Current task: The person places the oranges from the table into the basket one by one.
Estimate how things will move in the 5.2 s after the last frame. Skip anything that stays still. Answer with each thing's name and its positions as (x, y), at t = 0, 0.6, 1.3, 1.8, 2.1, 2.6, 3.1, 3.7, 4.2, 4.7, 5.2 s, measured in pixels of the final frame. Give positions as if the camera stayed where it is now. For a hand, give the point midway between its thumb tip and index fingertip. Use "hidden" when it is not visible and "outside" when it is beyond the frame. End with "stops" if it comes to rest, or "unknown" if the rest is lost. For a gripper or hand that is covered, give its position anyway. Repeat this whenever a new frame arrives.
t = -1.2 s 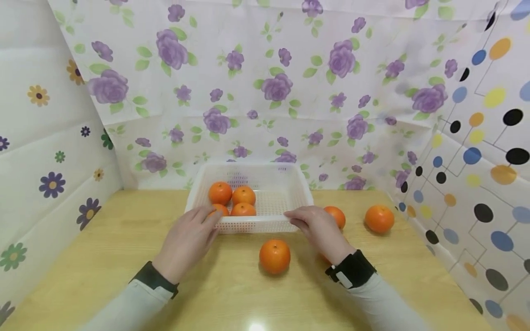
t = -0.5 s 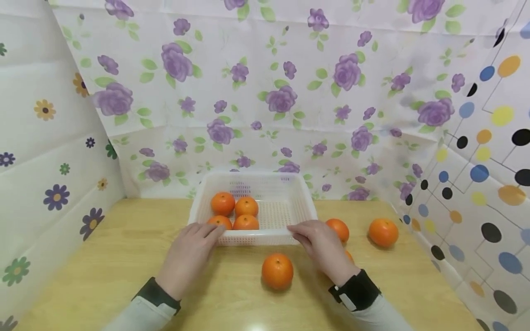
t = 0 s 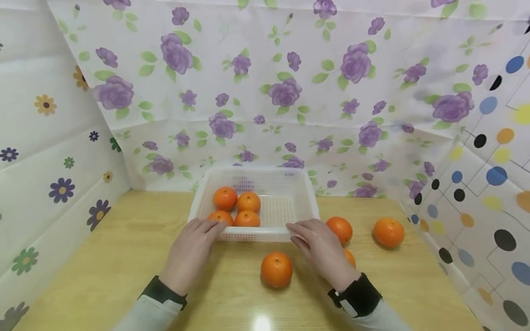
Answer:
orange: (277, 269) (277, 269) (277, 269) (277, 269) (277, 269) (280, 268) (279, 266) (279, 266) (285, 245) (288, 216) (284, 207)
right hand: (286, 230) (282, 232) (279, 231) (277, 236) (274, 247) (270, 261) (268, 264) (268, 266) (275, 245) (278, 217) (276, 205)

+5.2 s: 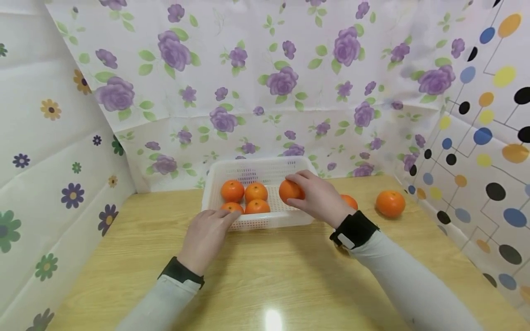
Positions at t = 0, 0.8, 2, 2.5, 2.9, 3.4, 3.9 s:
orange: (291, 191) (286, 198) (281, 208) stops
right hand: (283, 190) (279, 195) (273, 203) stops

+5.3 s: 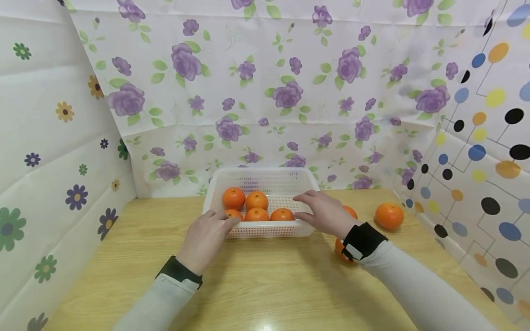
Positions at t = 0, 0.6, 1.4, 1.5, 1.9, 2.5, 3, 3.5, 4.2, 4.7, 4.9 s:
right hand: (291, 207) (300, 209) (313, 224) (315, 226) (321, 232) (330, 240) (331, 243) stops

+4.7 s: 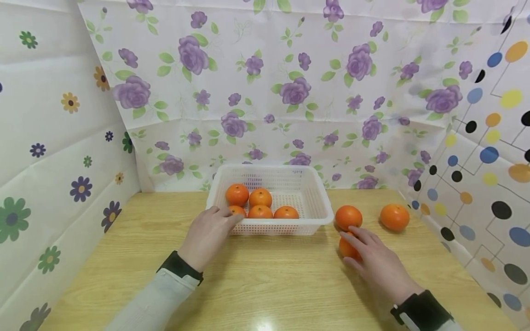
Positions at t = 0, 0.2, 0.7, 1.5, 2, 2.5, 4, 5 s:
orange: (354, 246) (354, 246) (353, 246) (354, 246) (353, 245) (350, 242) (337, 222) (326, 206)
right hand: (337, 245) (337, 245) (339, 245) (339, 247) (339, 245) (336, 242) (324, 224) (314, 208)

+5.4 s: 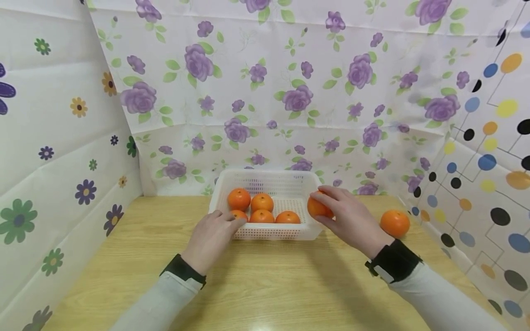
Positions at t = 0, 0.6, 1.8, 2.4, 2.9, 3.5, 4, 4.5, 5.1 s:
orange: (321, 205) (315, 200) (310, 196) (301, 195) (299, 193) (296, 192) (294, 192) (292, 193) (291, 196)
right hand: (310, 207) (304, 202) (298, 197) (290, 195) (288, 193) (285, 192) (282, 192) (281, 193) (280, 196)

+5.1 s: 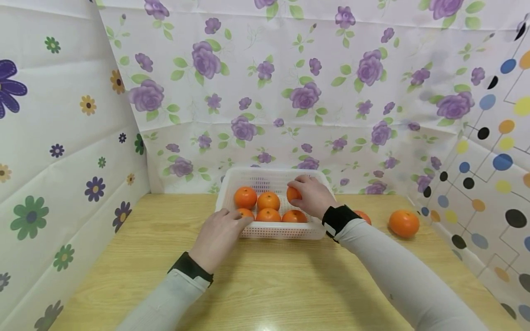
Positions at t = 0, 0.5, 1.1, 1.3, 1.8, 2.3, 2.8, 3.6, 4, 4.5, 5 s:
orange: (297, 195) (296, 196) (294, 199) (293, 199) (291, 200) stops

